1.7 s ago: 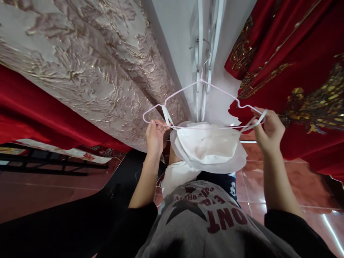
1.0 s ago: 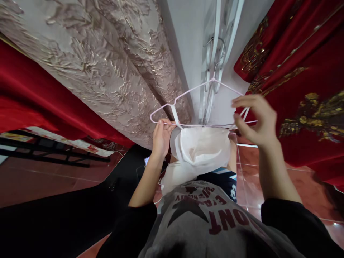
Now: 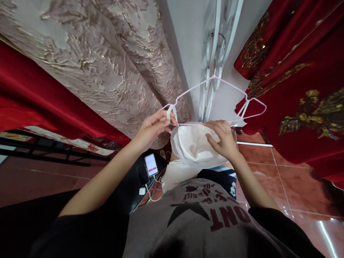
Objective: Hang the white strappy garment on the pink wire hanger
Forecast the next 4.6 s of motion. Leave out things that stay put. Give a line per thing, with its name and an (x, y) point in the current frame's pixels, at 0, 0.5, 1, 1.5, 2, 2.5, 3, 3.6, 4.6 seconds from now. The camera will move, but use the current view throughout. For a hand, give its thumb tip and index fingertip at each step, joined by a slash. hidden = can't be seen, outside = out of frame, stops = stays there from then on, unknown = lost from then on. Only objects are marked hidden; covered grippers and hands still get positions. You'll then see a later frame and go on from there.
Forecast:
pink wire hanger: (213, 102) (206, 101) (202, 101) (204, 101) (204, 101) (209, 101) (211, 103) (213, 103) (219, 104)
white strappy garment: (198, 149) (190, 147) (194, 147) (196, 146) (201, 142) (197, 149) (190, 153) (195, 155) (208, 156)
left hand: (172, 120)/(173, 117) (150, 114)/(156, 114) (158, 108)/(161, 117) (160, 110)/(164, 118) (158, 109)/(163, 118) (169, 120)/(173, 122) (151, 115)/(150, 109) (161, 106)/(165, 111) (165, 120)/(170, 124)
right hand: (207, 134)/(201, 125) (202, 134)/(196, 123) (229, 144)/(219, 135) (228, 122)/(226, 119) (275, 105)/(280, 95) (211, 126)/(207, 117) (212, 131)/(208, 123) (210, 133)/(206, 123) (287, 112)/(278, 108)

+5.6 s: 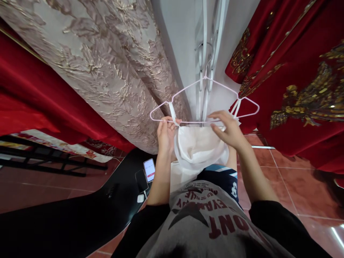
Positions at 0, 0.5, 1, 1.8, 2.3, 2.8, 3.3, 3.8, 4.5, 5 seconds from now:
white strappy garment: (200, 149) (197, 148) (199, 147) (206, 146) (195, 148) (194, 150) (197, 150) (203, 147) (200, 147) (193, 146)
left hand: (166, 118)/(172, 122) (143, 110)/(150, 105) (168, 117)/(174, 119) (171, 115)/(174, 120) (156, 125)/(155, 124) (171, 106)/(171, 106) (164, 116)/(169, 121) (160, 116)/(165, 122) (175, 126)/(179, 128) (158, 116)/(165, 118)
right hand: (214, 125)/(209, 121) (208, 128)/(201, 121) (221, 124)/(221, 114) (265, 114)/(268, 109) (222, 122)/(218, 113) (213, 127)/(212, 116) (214, 130)/(214, 117) (242, 107)/(244, 108) (214, 127)/(210, 122) (208, 133)/(202, 123)

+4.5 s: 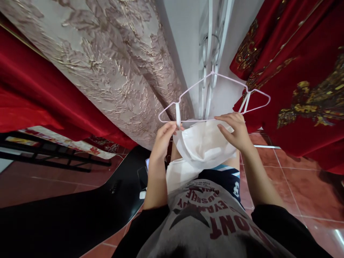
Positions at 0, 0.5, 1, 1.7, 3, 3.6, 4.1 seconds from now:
pink wire hanger: (213, 97) (207, 98) (207, 99) (209, 98) (210, 98) (207, 100) (214, 97)
left hand: (177, 124)/(181, 125) (160, 114)/(167, 115) (163, 114)/(172, 121) (170, 116)/(177, 121) (165, 109)/(171, 119) (159, 105)/(163, 117) (187, 125)/(187, 124)
right hand: (217, 125)/(213, 120) (211, 132)/(205, 121) (236, 109)/(234, 107) (219, 124)/(218, 118) (224, 125)/(223, 115) (243, 104)/(246, 103) (215, 125)/(210, 119)

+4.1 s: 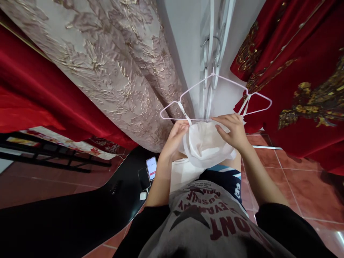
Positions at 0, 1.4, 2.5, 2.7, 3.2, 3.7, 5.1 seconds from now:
pink wire hanger: (215, 98) (208, 98) (211, 99) (212, 99) (210, 99) (209, 100) (208, 98)
left hand: (188, 125)/(189, 125) (166, 110)/(171, 121) (171, 102)/(175, 106) (168, 106)/(169, 109) (170, 111)/(169, 116) (170, 110)/(169, 115) (170, 113)/(177, 118)
right hand: (216, 125)/(211, 120) (272, 103)/(282, 92) (224, 127)/(222, 115) (223, 128)/(222, 115) (256, 108)/(258, 103) (239, 108)/(244, 105) (224, 126)/(229, 112)

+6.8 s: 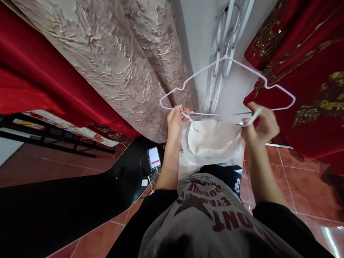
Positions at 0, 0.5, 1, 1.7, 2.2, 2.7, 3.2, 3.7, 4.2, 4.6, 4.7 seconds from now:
pink wire hanger: (226, 87) (222, 86) (222, 88) (224, 87) (223, 87) (225, 87) (216, 87) (218, 88) (221, 87) (223, 87) (219, 87)
white strappy garment: (212, 141) (197, 139) (202, 140) (217, 136) (211, 139) (208, 140) (205, 138) (208, 138) (209, 140) (198, 137) (197, 137)
left hand: (178, 101)/(181, 112) (155, 105)/(153, 103) (179, 86)/(175, 94) (179, 104)/(180, 110) (185, 108)/(182, 110) (168, 105)/(175, 104) (173, 105)/(180, 110) (174, 104)/(181, 112) (177, 106)/(185, 113) (155, 105)/(152, 101) (169, 98)/(163, 92)
right hand: (232, 119)/(236, 103) (223, 117)/(222, 113) (223, 119)/(221, 116) (273, 104)/(282, 92) (245, 106)/(243, 93) (223, 120)/(218, 113) (222, 122)/(221, 110) (259, 95)/(259, 90) (232, 118)/(234, 110) (225, 120)/(226, 114) (220, 121)/(222, 116)

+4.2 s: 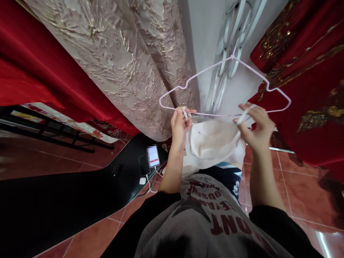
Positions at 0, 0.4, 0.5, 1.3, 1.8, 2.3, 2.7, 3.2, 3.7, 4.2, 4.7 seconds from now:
pink wire hanger: (227, 88) (228, 88) (224, 88) (227, 88) (228, 89) (234, 88) (227, 88) (223, 88) (221, 88) (229, 88) (225, 88)
white strappy garment: (212, 142) (200, 138) (199, 139) (212, 141) (212, 141) (208, 138) (200, 139) (209, 139) (207, 138) (216, 140) (197, 138)
left hand: (181, 105)/(188, 113) (157, 104)/(154, 99) (172, 97)/(167, 90) (181, 107)/(184, 110) (183, 109)/(186, 114) (179, 111)/(185, 109) (174, 103)/(174, 101) (183, 103)/(188, 112) (179, 101)/(184, 110) (184, 102)/(189, 111) (155, 99)/(155, 97)
right hand: (236, 121)/(238, 112) (228, 122)/(229, 116) (223, 123)/(225, 118) (258, 121)/(279, 108) (260, 103)/(266, 92) (224, 121)/(222, 117) (217, 127)/(214, 118) (252, 115)/(258, 112) (254, 109)/(255, 103) (262, 118)/(266, 109) (228, 122)/(223, 117)

